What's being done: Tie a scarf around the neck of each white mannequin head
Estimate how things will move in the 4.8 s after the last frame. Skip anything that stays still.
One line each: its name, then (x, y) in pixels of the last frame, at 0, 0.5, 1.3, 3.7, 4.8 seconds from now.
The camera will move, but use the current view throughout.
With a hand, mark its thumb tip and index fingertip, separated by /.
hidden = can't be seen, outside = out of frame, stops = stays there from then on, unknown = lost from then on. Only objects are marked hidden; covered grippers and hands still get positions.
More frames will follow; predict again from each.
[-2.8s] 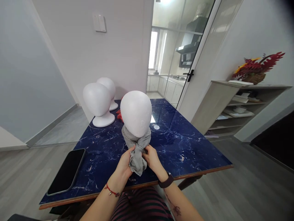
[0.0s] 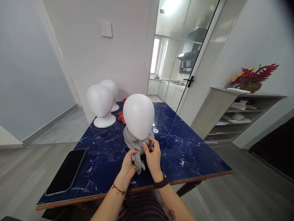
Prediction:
white mannequin head: (139, 117) (139, 117) (139, 117) (145, 114) (169, 92)
gray scarf: (138, 147) (140, 146) (136, 145) (145, 145) (163, 106)
left hand: (138, 151)/(135, 151) (137, 151)/(135, 150) (133, 152)/(129, 149) (134, 145)/(133, 132) (151, 130)/(153, 124)
right hand: (145, 144)/(149, 139) (157, 145)/(157, 144) (158, 125)/(158, 127) (149, 143)/(149, 131) (167, 109)/(167, 110)

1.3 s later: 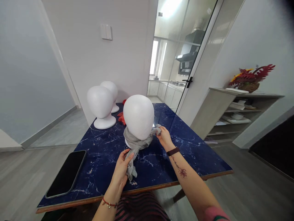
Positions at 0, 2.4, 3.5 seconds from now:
white mannequin head: (139, 117) (145, 115) (169, 92)
gray scarf: (137, 145) (146, 145) (163, 107)
left hand: (134, 153)/(130, 149) (134, 146)/(134, 133) (151, 130)/(153, 124)
right hand: (159, 126)/(158, 127) (150, 144)/(150, 131) (167, 109)/(167, 111)

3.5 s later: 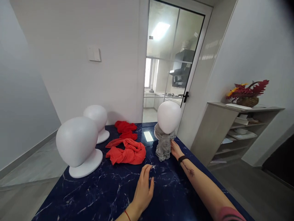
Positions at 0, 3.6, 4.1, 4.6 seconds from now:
white mannequin head: (169, 119) (161, 115) stops
gray scarf: (164, 144) (159, 134) stops
left hand: (150, 178)/(152, 166) (132, 188)/(136, 181) (89, 167)/(70, 166) (95, 159)/(77, 159)

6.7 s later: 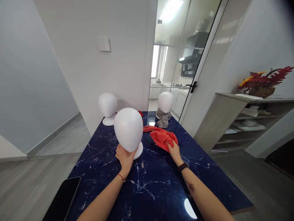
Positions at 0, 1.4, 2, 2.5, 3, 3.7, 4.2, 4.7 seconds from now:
coral red scarf: (163, 138) (151, 176) (159, 194) (134, 193) (150, 184) (151, 182) (155, 182) (154, 179)
left hand: (136, 147)/(122, 143) (124, 192)/(123, 179) outside/(137, 198) (80, 204)/(88, 182) (94, 179)/(91, 167) (97, 187)/(104, 178) (79, 188)/(88, 175) (119, 188)/(131, 175)
right hand: (167, 141)/(167, 138) (153, 212)/(148, 204) (168, 205)/(166, 199) (141, 200)/(141, 178) (194, 177)/(190, 162) (173, 176)/(168, 166) (183, 171)/(181, 169) (171, 180)/(165, 176)

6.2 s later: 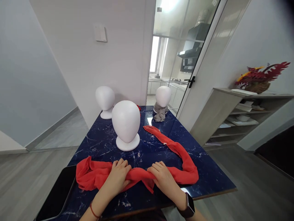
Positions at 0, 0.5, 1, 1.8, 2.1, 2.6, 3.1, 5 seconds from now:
coral red scarf: (142, 176) (147, 173) (163, 173) (145, 118) (138, 94) (145, 140) (145, 146) (130, 175)
left hand: (128, 176)/(133, 170) (118, 185)/(121, 187) (132, 200)/(126, 201) (84, 136)/(79, 142) (92, 104)/(94, 101) (113, 136)/(112, 135) (126, 144)/(128, 143) unknown
right hand: (154, 173)/(147, 172) (167, 176)/(159, 170) (138, 201)/(142, 187) (177, 124)/(173, 120) (149, 93)/(149, 93) (140, 130)/(139, 131) (135, 137)/(135, 135) (118, 167)/(119, 162)

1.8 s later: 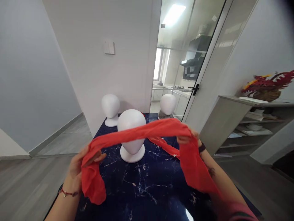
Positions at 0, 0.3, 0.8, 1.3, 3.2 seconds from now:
coral red scarf: (154, 129) (145, 103) (152, 151) (152, 157) (137, 193)
left hand: (91, 147)/(86, 154) (100, 114)/(102, 111) (118, 146)/(117, 145) (132, 155)/(133, 154) unknown
right hand: (188, 136)/(183, 132) (155, 102)/(155, 102) (146, 140)/(145, 140) (140, 147)/(141, 145) (123, 183)/(125, 177)

